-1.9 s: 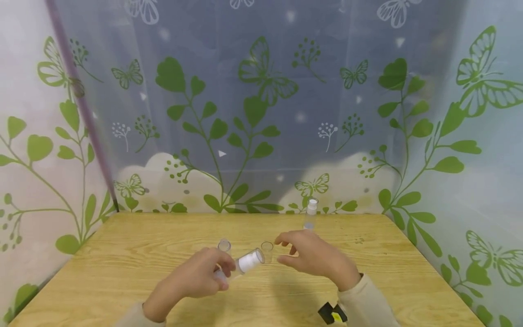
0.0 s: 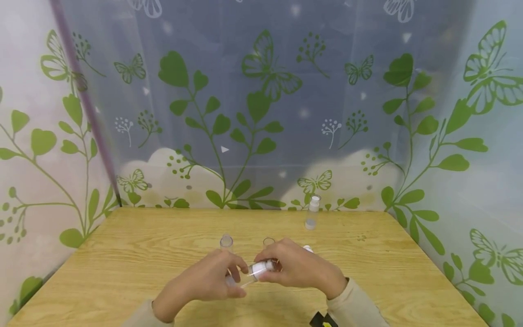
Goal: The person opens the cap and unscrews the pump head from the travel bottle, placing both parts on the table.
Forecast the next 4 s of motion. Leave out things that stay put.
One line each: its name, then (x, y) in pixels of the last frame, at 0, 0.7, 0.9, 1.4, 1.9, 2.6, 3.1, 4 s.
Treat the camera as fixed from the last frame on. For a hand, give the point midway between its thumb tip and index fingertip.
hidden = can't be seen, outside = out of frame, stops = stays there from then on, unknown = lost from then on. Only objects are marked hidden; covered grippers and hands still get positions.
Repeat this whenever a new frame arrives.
clear travel bottle body: (240, 278) (239, 278) (239, 278) (240, 278) (237, 279) (228, 276) stops
clear plastic cap: (262, 268) (261, 268) (261, 268) (261, 268) (259, 267) (275, 256) (276, 260) (276, 262)
white pump head: (260, 269) (258, 269) (258, 269) (258, 269) (256, 268) (247, 268) stops
left hand: (247, 278) (244, 279) (243, 277) (244, 279) (242, 278) (231, 279) stops
right hand: (257, 268) (253, 267) (253, 268) (254, 268) (252, 267) (270, 254) (274, 258) (273, 261)

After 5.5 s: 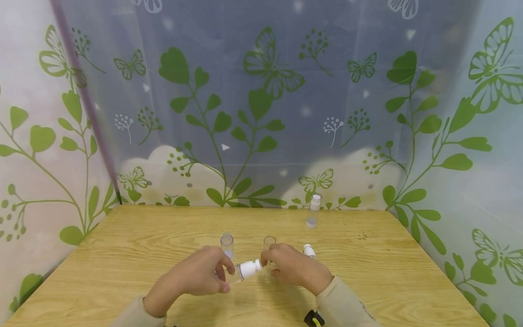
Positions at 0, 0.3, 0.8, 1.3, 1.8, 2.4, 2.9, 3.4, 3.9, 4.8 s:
right hand: (268, 266) (268, 267) (268, 269) (268, 270) (268, 269) (267, 266) (257, 249) (248, 269) stops

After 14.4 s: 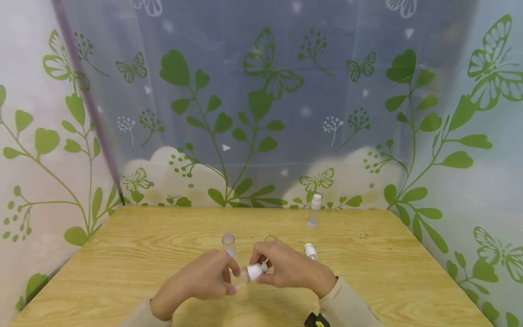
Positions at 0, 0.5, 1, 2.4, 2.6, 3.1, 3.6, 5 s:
right hand: (256, 269) (250, 259) stops

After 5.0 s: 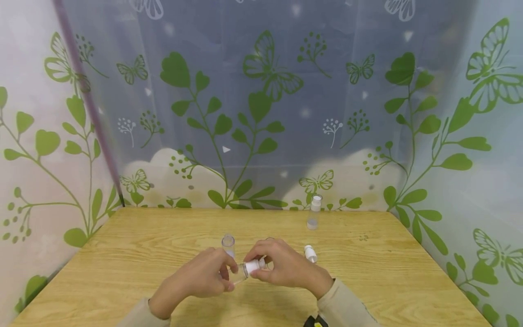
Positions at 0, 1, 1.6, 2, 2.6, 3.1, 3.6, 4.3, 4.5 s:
white pump head: (255, 266) (254, 267) (254, 265) (255, 265) (257, 264) (264, 257) (288, 255) (302, 260) (305, 262)
right hand: (248, 264) (248, 256) (248, 261) (250, 263) (253, 264) (258, 256) (282, 254) (294, 258) (298, 259)

